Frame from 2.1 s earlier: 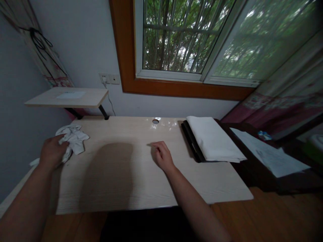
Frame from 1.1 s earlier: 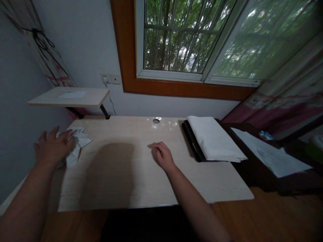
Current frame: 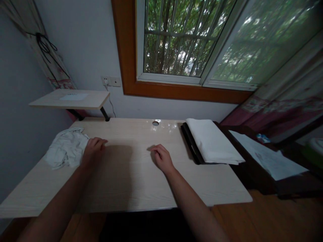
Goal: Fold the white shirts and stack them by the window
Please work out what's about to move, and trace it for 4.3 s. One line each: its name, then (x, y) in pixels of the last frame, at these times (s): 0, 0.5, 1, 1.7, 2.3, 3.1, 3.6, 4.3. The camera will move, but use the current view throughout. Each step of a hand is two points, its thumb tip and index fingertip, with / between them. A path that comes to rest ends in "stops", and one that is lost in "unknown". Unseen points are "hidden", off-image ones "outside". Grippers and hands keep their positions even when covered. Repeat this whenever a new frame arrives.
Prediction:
white shirt: (212, 141) (212, 141) (212, 141) (213, 141) (162, 132) (140, 155) stops
left hand: (103, 145)/(107, 142) (111, 146)/(115, 143) (111, 146)/(115, 145) (113, 148)/(116, 146) (112, 147)/(116, 144) (114, 147)/(118, 145) (116, 147)/(118, 146) (119, 149)/(124, 146)
right hand: (157, 153)/(150, 151) (159, 151)/(154, 148) (184, 145)/(195, 137) (195, 134)/(210, 136) (166, 140)/(164, 135) (153, 150)/(151, 142) (150, 167)/(148, 157) (149, 160)/(147, 152)

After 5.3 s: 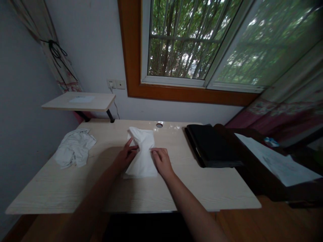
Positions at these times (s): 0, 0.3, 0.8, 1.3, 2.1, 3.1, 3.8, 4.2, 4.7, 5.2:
white shirt: (142, 155) (147, 155) (150, 153) (143, 150) (141, 151) (141, 151) (145, 151) (144, 151) (141, 150) (136, 154)
left hand: (136, 152)/(132, 138) (145, 157)/(151, 150) (135, 153)/(138, 146) (116, 149)/(121, 142) (122, 158)/(131, 151) (127, 153)/(132, 149) (130, 153)/(133, 150) (132, 155)/(131, 150) (123, 147)/(122, 147) (114, 143)/(114, 142)
right hand: (154, 152)/(151, 150) (157, 150)/(153, 148) (171, 146)/(170, 143) (170, 150)/(170, 144) (160, 155)/(156, 154) (164, 152)/(160, 150) (181, 147)/(180, 144) (179, 149)/(178, 148) (169, 149)/(165, 145) (153, 160)/(152, 160)

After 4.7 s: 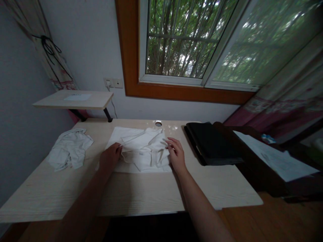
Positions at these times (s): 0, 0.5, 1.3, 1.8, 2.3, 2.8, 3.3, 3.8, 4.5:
white shirt: (141, 149) (135, 153) (135, 154) (136, 154) (135, 156) (134, 152) (144, 146) (142, 147) (143, 144)
left hand: (121, 147)/(121, 147) (112, 143)/(112, 142) (134, 161)/(137, 156) (124, 154)/(126, 152) (113, 147)/(114, 145) (143, 173)/(152, 162) (119, 153)/(122, 150) (107, 145)/(107, 141) (141, 162)/(148, 155)
right hand: (170, 148)/(166, 143) (153, 159)/(153, 160) (159, 154)/(158, 152) (159, 152)/(157, 153) (157, 153)/(156, 145) (157, 154)/(157, 154) (183, 142)/(181, 144) (178, 142)/(182, 140) (154, 156)/(150, 149)

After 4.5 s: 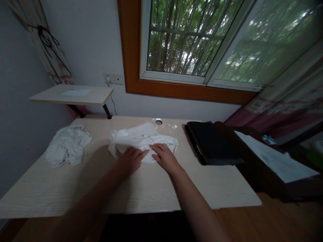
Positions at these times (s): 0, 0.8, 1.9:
left hand: (140, 160)/(148, 153) (110, 144)/(114, 135) (125, 150)/(129, 148)
right hand: (154, 155)/(149, 147) (177, 145)/(173, 138) (164, 148)/(160, 145)

